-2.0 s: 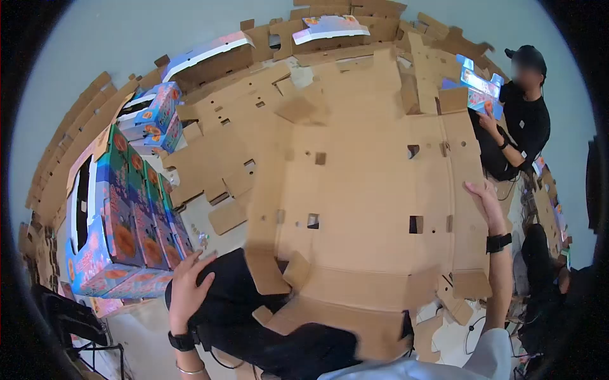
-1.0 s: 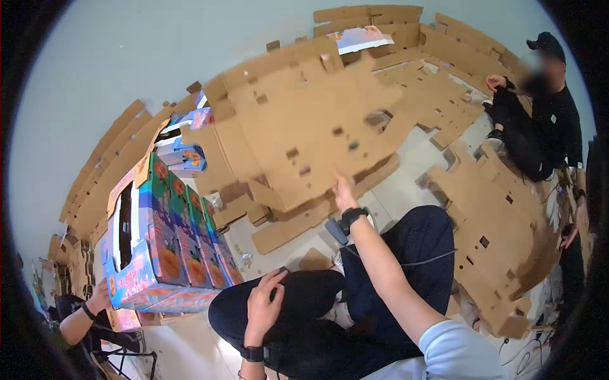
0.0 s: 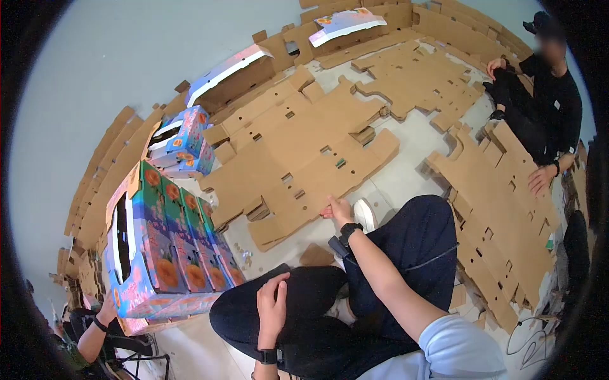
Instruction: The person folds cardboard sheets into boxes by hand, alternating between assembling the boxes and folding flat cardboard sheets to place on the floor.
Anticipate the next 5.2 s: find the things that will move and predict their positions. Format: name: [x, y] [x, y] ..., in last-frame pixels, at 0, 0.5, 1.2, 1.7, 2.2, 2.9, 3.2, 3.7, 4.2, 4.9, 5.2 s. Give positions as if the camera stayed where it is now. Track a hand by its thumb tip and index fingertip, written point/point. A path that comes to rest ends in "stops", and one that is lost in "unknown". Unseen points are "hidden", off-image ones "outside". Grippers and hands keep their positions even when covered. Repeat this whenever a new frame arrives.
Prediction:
peach-print cardboard box: [136, 239] [136, 239] [291, 294] [336, 276] [332, 279] [333, 288] [332, 284] [332, 285] [330, 288] [323, 296] [320, 287]
left hand: [284, 284]/[287, 277] [144, 296]/[131, 285] [321, 377]/[315, 366] [274, 277]/[257, 257] [271, 285]/[259, 264] [278, 292]/[262, 276] [276, 290]/[255, 280] [275, 297]/[260, 289] [301, 348]/[298, 346] [249, 344]/[250, 342] [235, 364]/[225, 356]
right hand: [327, 195]/[324, 202] [302, 213]/[310, 229] [351, 241]/[343, 227] [352, 234]/[349, 216] [352, 220]/[356, 225] [283, 283]/[259, 270] [259, 268]/[264, 263] [236, 246]/[219, 243] [410, 309]/[411, 318] [397, 265]/[403, 259] [420, 259]/[413, 241]

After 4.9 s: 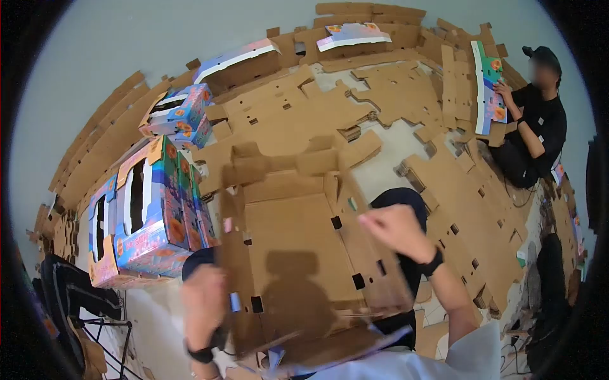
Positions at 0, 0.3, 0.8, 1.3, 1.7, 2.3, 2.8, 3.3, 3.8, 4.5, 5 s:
peach-print cardboard box: [295, 252] [293, 245] [350, 127] [324, 56] [276, 144] [277, 139] stops
peach-print cardboard box: [146, 204] [146, 204] [146, 204] [146, 204] [146, 204] [146, 204] [146, 204] [146, 204] [134, 180] [337, 220] [337, 226]
left hand: [220, 282]/[221, 284] [201, 314]/[193, 303] [171, 272]/[164, 254] [215, 258]/[212, 252] [216, 259]/[213, 254] [215, 257]/[213, 253] [215, 256]/[212, 251] [150, 228]/[136, 218] [125, 216]/[130, 229] [310, 257]/[303, 245] [302, 257]/[298, 258]
right hand: [364, 226]/[371, 224] [387, 231]/[381, 217] [397, 89]/[395, 82] [381, 24]/[351, 12] [290, 188]/[287, 191] [314, 172]/[313, 179] [303, 181]/[304, 177] [293, 228]/[288, 224] [303, 241]/[292, 231] [390, 204]/[386, 187] [366, 236]/[372, 235]

